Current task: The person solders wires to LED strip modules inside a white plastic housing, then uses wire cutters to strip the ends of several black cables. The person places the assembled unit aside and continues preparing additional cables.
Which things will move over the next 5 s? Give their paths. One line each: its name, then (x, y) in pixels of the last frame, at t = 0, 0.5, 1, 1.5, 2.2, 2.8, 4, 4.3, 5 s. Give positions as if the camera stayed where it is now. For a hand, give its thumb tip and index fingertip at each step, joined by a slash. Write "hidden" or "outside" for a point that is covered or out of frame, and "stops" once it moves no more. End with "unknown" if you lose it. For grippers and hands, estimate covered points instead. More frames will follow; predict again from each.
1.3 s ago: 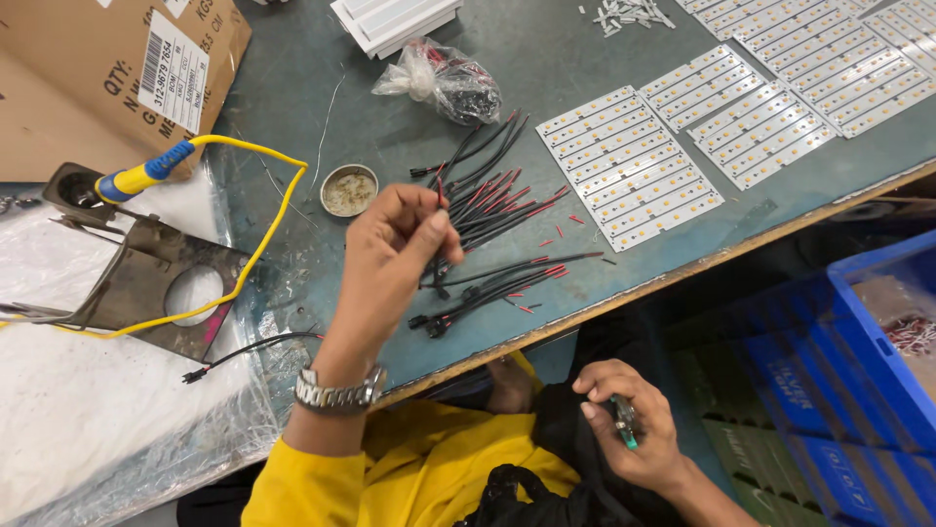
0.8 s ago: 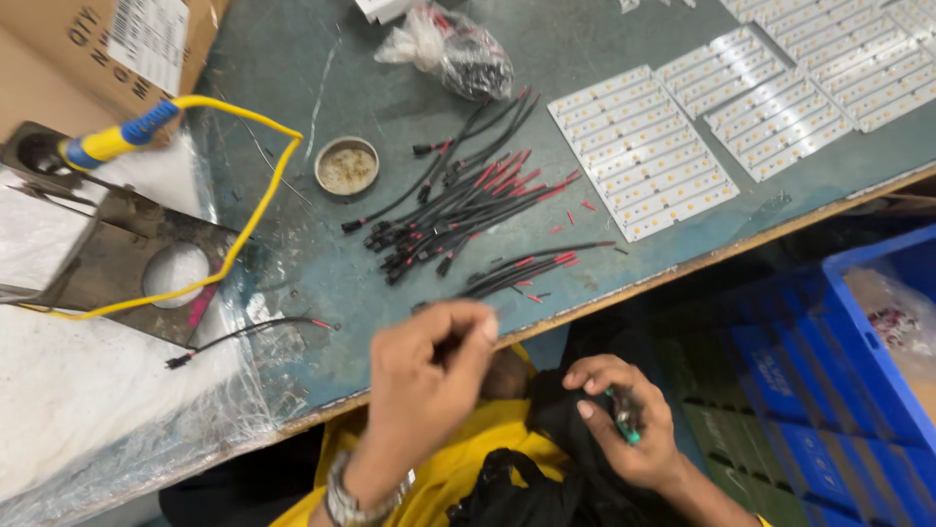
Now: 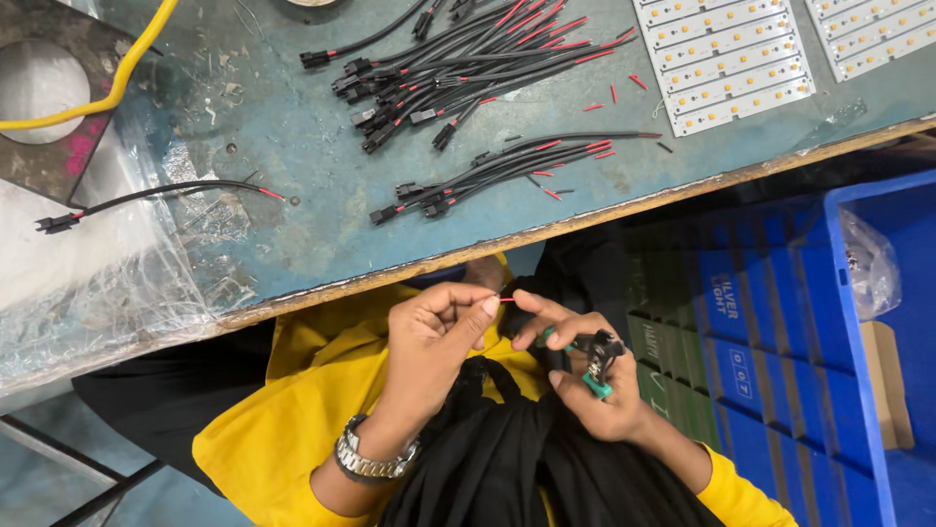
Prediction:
green-handled wire cutters: (597, 359) (536, 331) (526, 333) (529, 331) (530, 331) (546, 355) (527, 336) (524, 342) (526, 357)
black connector cable with red tip: (456, 313) (468, 320) (471, 323) (470, 323) (473, 322) (486, 352) (466, 341) stops
left hand: (490, 307)/(495, 298) (498, 313)/(499, 319) (505, 310)/(504, 310) (505, 306)/(505, 302) (509, 309)/(509, 303) (525, 339)/(522, 335) (490, 325)/(495, 331) (497, 325)/(494, 334) (498, 329)/(491, 340)
right hand: (558, 376)/(555, 346) (531, 380)/(508, 337) (525, 375)/(502, 305) (524, 351)/(514, 319) (525, 352)/(520, 333) (537, 380)/(537, 342) (536, 394)/(504, 320) (527, 396)/(493, 317) (522, 391)/(502, 354)

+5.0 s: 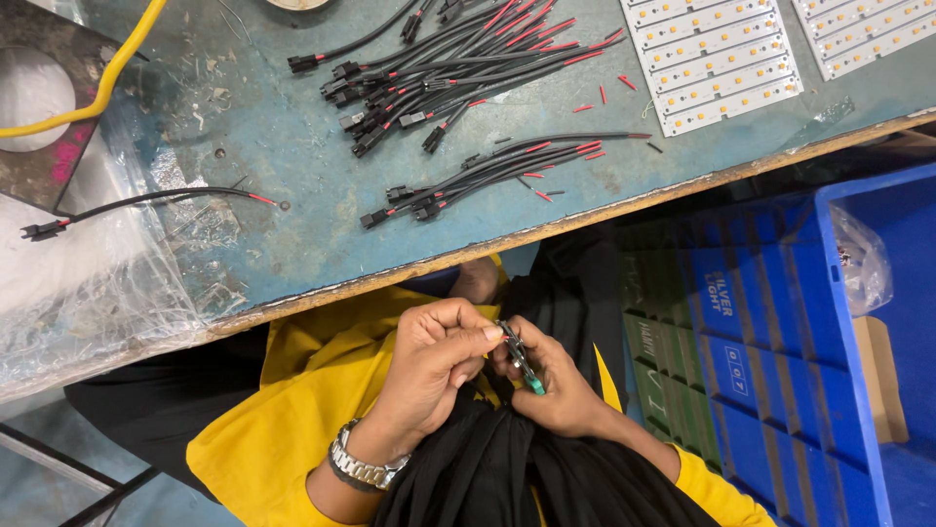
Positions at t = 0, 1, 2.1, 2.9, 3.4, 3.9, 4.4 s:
green-handled wire cutters: (521, 359) (678, 293) (521, 329) (556, 339) (606, 319) (646, 362) (576, 383)
black connector cable with red tip: (462, 347) (457, 352) (207, 195) stops
black connector cable with red tip: (521, 143) (521, 143) (521, 143) (555, 40) (513, 73) (482, 335) (451, 345)
left hand: (492, 332)/(485, 343) (484, 347)/(476, 356) (413, 190)/(398, 151) outside (561, 73)/(571, 44) (543, 317)/(541, 290) (485, 333)/(492, 321)
right hand: (518, 393)/(496, 356) (661, 325)/(661, 283) (547, 338)/(499, 307) (535, 366)/(528, 327) (565, 346)/(573, 302) (587, 372)/(609, 330) (545, 387)/(542, 354)

